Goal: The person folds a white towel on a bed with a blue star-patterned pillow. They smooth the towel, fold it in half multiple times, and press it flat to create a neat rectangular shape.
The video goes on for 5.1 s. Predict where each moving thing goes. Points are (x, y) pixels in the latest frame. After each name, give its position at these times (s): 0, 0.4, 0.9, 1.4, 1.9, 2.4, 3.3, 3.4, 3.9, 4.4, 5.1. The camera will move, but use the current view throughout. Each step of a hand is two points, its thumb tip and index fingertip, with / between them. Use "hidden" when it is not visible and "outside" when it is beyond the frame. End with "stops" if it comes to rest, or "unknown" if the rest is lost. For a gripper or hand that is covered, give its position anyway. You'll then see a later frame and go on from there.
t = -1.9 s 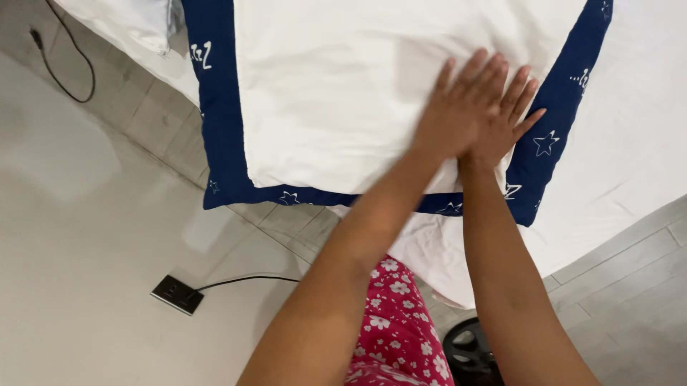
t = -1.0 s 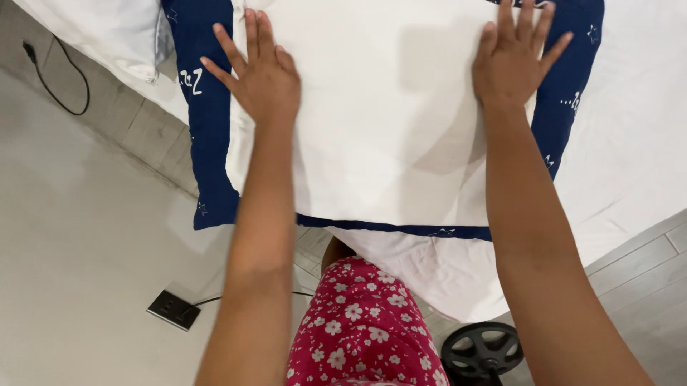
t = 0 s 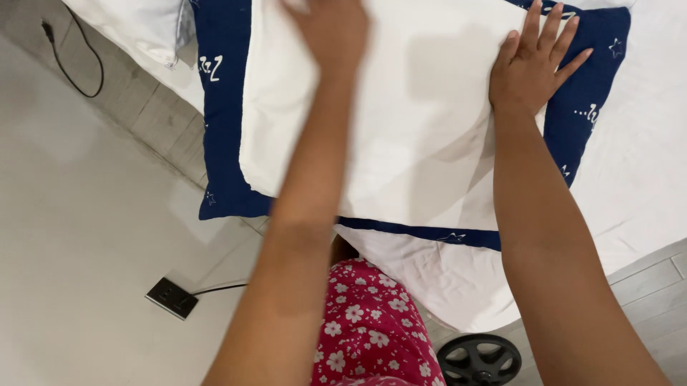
white towel: (392, 105) (392, 105) (414, 105) outside (403, 121) (413, 130) (415, 120) (417, 120) (413, 115) stops
left hand: (380, 7)/(369, 9) (438, 46)/(434, 14) outside unknown
right hand: (514, 33)/(538, 2) (514, 34)/(540, 2) (557, 32)/(563, 34) outside (531, 236)/(531, 229) (534, 124)/(560, 102) (605, 27)/(583, 56) (603, 26)/(586, 52) (500, 71)/(519, 33) (360, 89)/(374, 48) (500, 66)/(523, 31)

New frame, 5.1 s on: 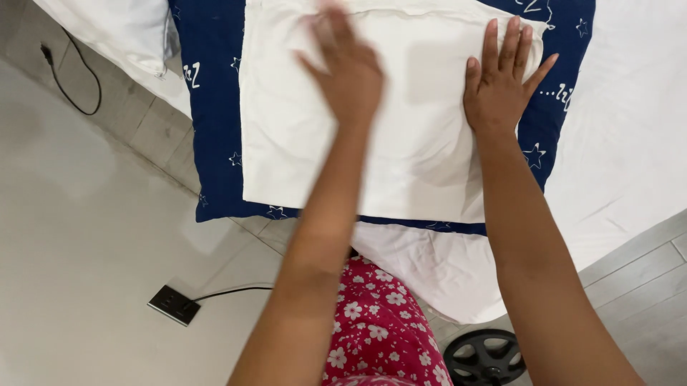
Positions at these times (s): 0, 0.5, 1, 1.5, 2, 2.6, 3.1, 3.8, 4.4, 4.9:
left hand: (365, 49)/(339, 12) (305, 99)/(287, 69) (293, 101)/(272, 72) (392, 125)/(373, 89) (298, 141)/(277, 113) (276, 140)/(256, 114) (449, 137)/(444, 98) (304, 57)/(294, 26) (365, 46)/(349, 17) (343, 22)/(329, 2)
right hand: (471, 58)/(492, 23) (469, 54)/(490, 18) (352, 144)/(357, 110) (476, 129)/(503, 106) (475, 128)/(504, 105) (368, 139)/(386, 104) (474, 107)/(510, 84) (347, 117)/(351, 81) (497, 43)/(514, 11) (504, 41)/(520, 9)

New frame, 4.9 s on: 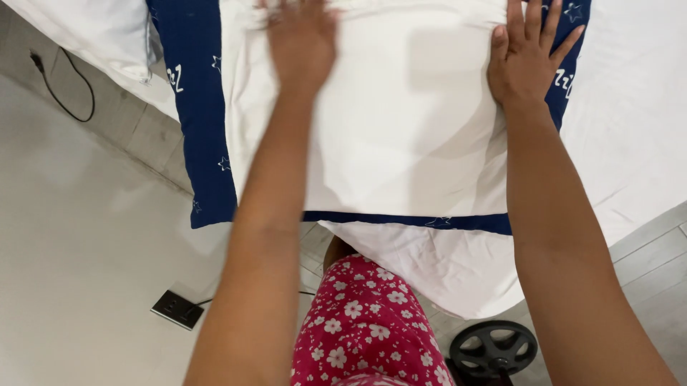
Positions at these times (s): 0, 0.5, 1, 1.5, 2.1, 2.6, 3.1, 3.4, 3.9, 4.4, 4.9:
white towel: (376, 103) (380, 108) (380, 155) (375, 155) (374, 135) (365, 118) stops
left hand: (331, 14)/outside (261, 15)/(243, 4) (253, 188)/(255, 179) (259, 198)/(270, 186) (226, 131)/(220, 111) (241, 106)/(205, 75) (392, 106)/(376, 63) (280, 99)/(253, 68) (284, 98)/(259, 68) (486, 126)/(482, 84) (244, 89)/(215, 61)
right hand: (499, 27)/outside (519, 20)/(534, 8) (525, 183)/(528, 181) (484, 209)/(491, 194) (514, 137)/(531, 118) (519, 133)/(550, 86) (435, 83)/(468, 48) (386, 87)/(412, 48) (428, 96)/(452, 58) (475, 87)/(507, 63) (467, 91)/(496, 60)

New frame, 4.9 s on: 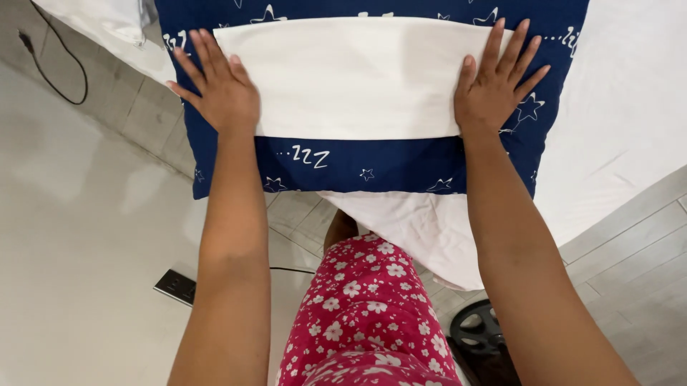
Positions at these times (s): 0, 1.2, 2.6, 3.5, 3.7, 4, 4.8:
white towel: (367, 79) (367, 79) outside (372, 94) stops
left hand: (239, 57)/(208, 27) (276, 56)/(248, 25) (190, 37)/(164, 32) (482, 88)/(478, 42) (352, 67)/(332, 27) (275, 67)/(247, 36) (309, 62)/(270, 35)
right hand: (470, 56)/(500, 24) (438, 60)/(459, 21) (617, 39)/(646, 39) (437, 65)/(466, 27) (437, 69)/(459, 30) (389, 80)/(404, 43) (469, 69)/(498, 35)

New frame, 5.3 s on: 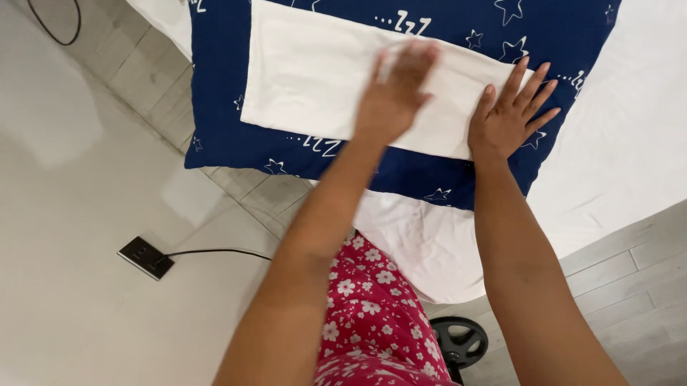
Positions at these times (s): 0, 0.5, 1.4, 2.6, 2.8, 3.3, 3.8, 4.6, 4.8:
white towel: (386, 86) (386, 86) (386, 86) (386, 86) (386, 86) (386, 86) (407, 93) (389, 89) (388, 89)
left hand: (432, 94)/(436, 49) (333, 63)/(306, 25) (369, 82)/(348, 46) (316, 46)/(296, 10) (318, 46)/(299, 9) (479, 138)/(487, 95) (317, 36)/outside (250, 107)/(264, 98) (289, 110)/(300, 91)
right hand: (491, 85)/(524, 60) (492, 86)/(524, 61) (493, 87)/(526, 63) (386, 67)/(402, 29) (465, 87)/(492, 58) (511, 93)/(545, 71) (513, 92)/(547, 53) (505, 177)/(490, 158) (484, 158)/(474, 146)

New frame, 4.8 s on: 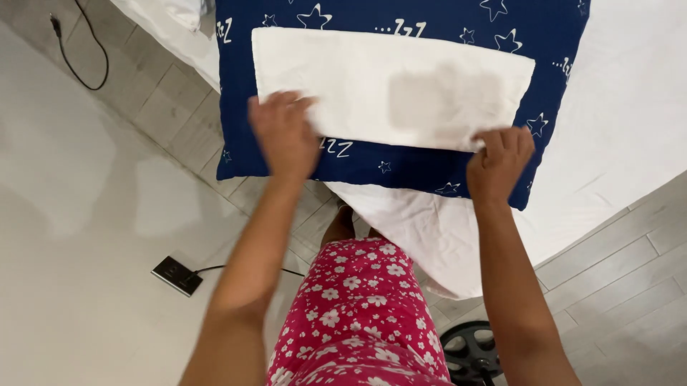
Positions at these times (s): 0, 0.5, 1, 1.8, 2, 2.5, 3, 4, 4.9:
white towel: (389, 89) (389, 89) (389, 89) (389, 89) (389, 89) (389, 89) (389, 89) (461, 98) (465, 105)
left hand: (304, 120)/(313, 102) (386, 84)/(379, 45) (317, 78)/(300, 40) (489, 112)/(483, 75) (447, 103)/(442, 67) (288, 92)/(269, 66) (290, 91)/(271, 65) (483, 140)/(467, 75) (430, 69)/(431, 35)
right hand: (487, 149)/(476, 139) (427, 86)/(454, 58) (313, 92)/(319, 55) (450, 81)/(485, 60) (450, 89)/(480, 65) (442, 91)/(469, 66) (410, 92)/(431, 60) (413, 148)/(393, 135) (501, 123)/(536, 116)

